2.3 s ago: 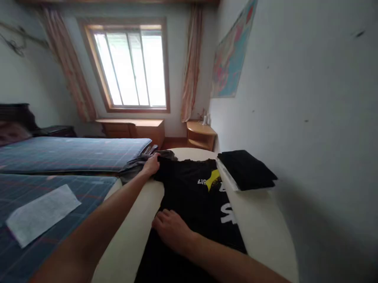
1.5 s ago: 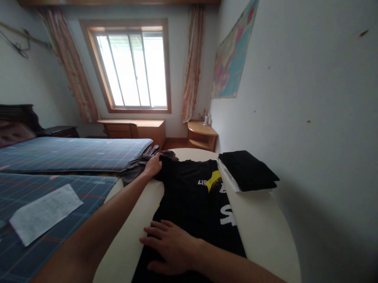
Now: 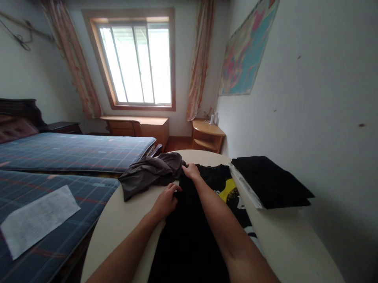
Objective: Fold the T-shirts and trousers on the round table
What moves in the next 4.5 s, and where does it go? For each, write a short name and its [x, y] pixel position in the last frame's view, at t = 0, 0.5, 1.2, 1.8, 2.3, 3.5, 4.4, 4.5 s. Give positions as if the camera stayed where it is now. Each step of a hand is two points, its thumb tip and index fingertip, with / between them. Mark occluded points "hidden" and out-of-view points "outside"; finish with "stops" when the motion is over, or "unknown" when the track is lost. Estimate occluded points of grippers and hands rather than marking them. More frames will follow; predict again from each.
left hand: [172, 200]/[182, 193] [176, 192]/[178, 188] [173, 197]/[178, 187] [173, 195]/[178, 190] [175, 197]/[181, 190] [177, 192]/[175, 195] stops
right hand: [182, 166]/[184, 169] [190, 165]/[189, 162] [188, 170]/[187, 167] [181, 182]/[182, 176] [190, 177]/[194, 173] [184, 170]/[179, 164] [177, 179]/[184, 167] [180, 180]/[184, 168]

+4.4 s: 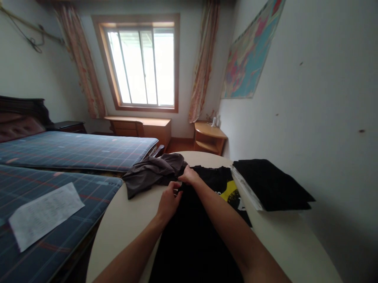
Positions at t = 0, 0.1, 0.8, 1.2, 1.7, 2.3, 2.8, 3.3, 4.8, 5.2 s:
black T-shirt with yellow and white print: [200, 222] [199, 221] [218, 226] [218, 229] [212, 218] [211, 221] [216, 226] [219, 229] stops
left hand: [180, 192]/[180, 188] [182, 192]/[181, 190] [207, 208]/[214, 203] [212, 224]/[210, 205] [208, 206]/[205, 191] [197, 227]/[195, 216] [209, 230]/[215, 231] [213, 275]/[221, 275] outside outside
right hand: [179, 179]/[186, 168] [182, 180]/[186, 169] [211, 179]/[207, 171] [209, 197]/[210, 187] [206, 185]/[206, 178] [208, 187]/[209, 184] [213, 177]/[213, 177] [221, 219]/[215, 216] outside outside

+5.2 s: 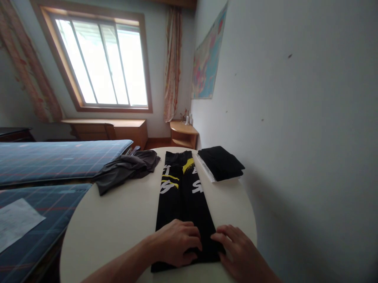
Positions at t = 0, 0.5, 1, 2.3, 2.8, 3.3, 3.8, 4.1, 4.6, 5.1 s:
left hand: [195, 258]/[201, 253] [195, 247]/[199, 248] [190, 251]/[196, 254] [177, 242]/[183, 241] [183, 249]/[188, 250] [186, 259]/[203, 229] [188, 257]/[204, 229] [190, 256]/[205, 230] [182, 233]/[195, 213] [174, 234]/[178, 223]
right hand: [226, 250]/[213, 242] [226, 250]/[212, 248] [213, 235]/[205, 233] [177, 193]/[181, 196] [178, 188]/[181, 189] [180, 185]/[181, 179] [176, 171]/[179, 166] [178, 174]/[179, 168] [179, 183]/[179, 174] [190, 224]/[183, 212]

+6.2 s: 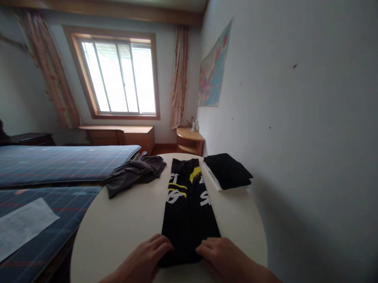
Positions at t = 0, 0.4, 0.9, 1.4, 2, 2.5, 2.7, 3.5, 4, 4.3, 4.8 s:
black T-shirt with yellow and white print: [188, 205] [190, 204] [187, 190] [188, 188] [187, 222] [187, 224] [187, 223] [188, 219] [188, 210] [187, 209] [187, 206]
left hand: [151, 269]/[175, 255] [163, 222]/[174, 215] [174, 180]/[173, 170] [172, 213]/[176, 212] [168, 254]/[171, 251] [171, 210]/[174, 203] [171, 211]/[175, 204] [173, 184]/[175, 181] [172, 180]/[175, 174] [172, 180]/[173, 170] [181, 198]/[179, 187]
right hand: [206, 260]/[199, 261] [208, 218]/[205, 221] [192, 180]/[188, 173] [200, 214]/[194, 211] [199, 263]/[201, 256] [200, 212]/[200, 206] [200, 213]/[200, 207] [203, 185]/[200, 185] [202, 178]/[197, 174] [199, 176]/[197, 172] [191, 191]/[194, 183]

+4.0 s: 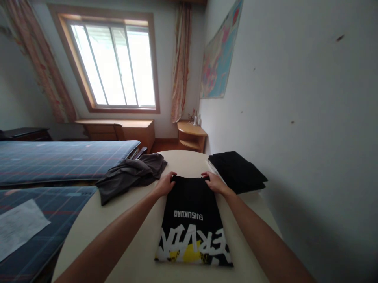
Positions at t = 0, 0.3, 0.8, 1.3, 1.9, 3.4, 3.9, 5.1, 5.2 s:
black T-shirt with yellow and white print: [192, 217] [191, 216] [191, 213] [190, 215] [191, 213] [191, 217] [192, 216] [192, 234] [191, 234]
left hand: [173, 182]/[176, 175] [174, 183]/[175, 171] [184, 204]/[181, 191] [178, 194]/[179, 182] [175, 192]/[177, 184] [174, 189]/[177, 177] [172, 193]/[179, 175] [169, 207]/[171, 205] [169, 208]/[171, 206]
right hand: [207, 179]/[201, 175] [204, 178]/[201, 173] [196, 196]/[198, 186] [196, 193]/[198, 185] [170, 260]/[160, 232] [204, 188]/[205, 180] [211, 187]/[208, 177] [206, 205]/[207, 206] [206, 206]/[208, 209]

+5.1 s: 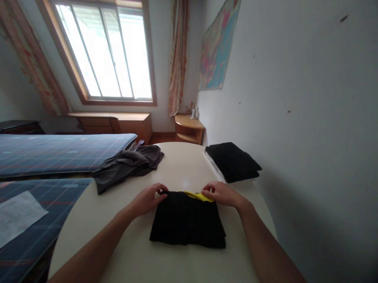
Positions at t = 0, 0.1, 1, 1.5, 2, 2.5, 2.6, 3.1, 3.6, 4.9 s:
black T-shirt with yellow and white print: [187, 219] [187, 219] [188, 213] [187, 201] [185, 199] [185, 198] [185, 197] [185, 198] [187, 200] [188, 200]
left hand: [166, 195]/[168, 193] [166, 195]/[167, 194] [165, 187]/[165, 189] [161, 187]/[164, 182] [168, 202]/[168, 201] [166, 188]/[167, 188] [165, 184]/[166, 181] [163, 182]/[165, 183] [163, 182]/[164, 184] [171, 190]/[171, 185]
right hand: [202, 192]/[203, 194] [202, 193]/[204, 197] [205, 186]/[207, 191] [201, 196]/[202, 188] [185, 208]/[184, 195] [179, 213]/[176, 213] [180, 213]/[177, 215] [182, 216]/[178, 218] [203, 177]/[201, 176] [204, 180]/[202, 180]

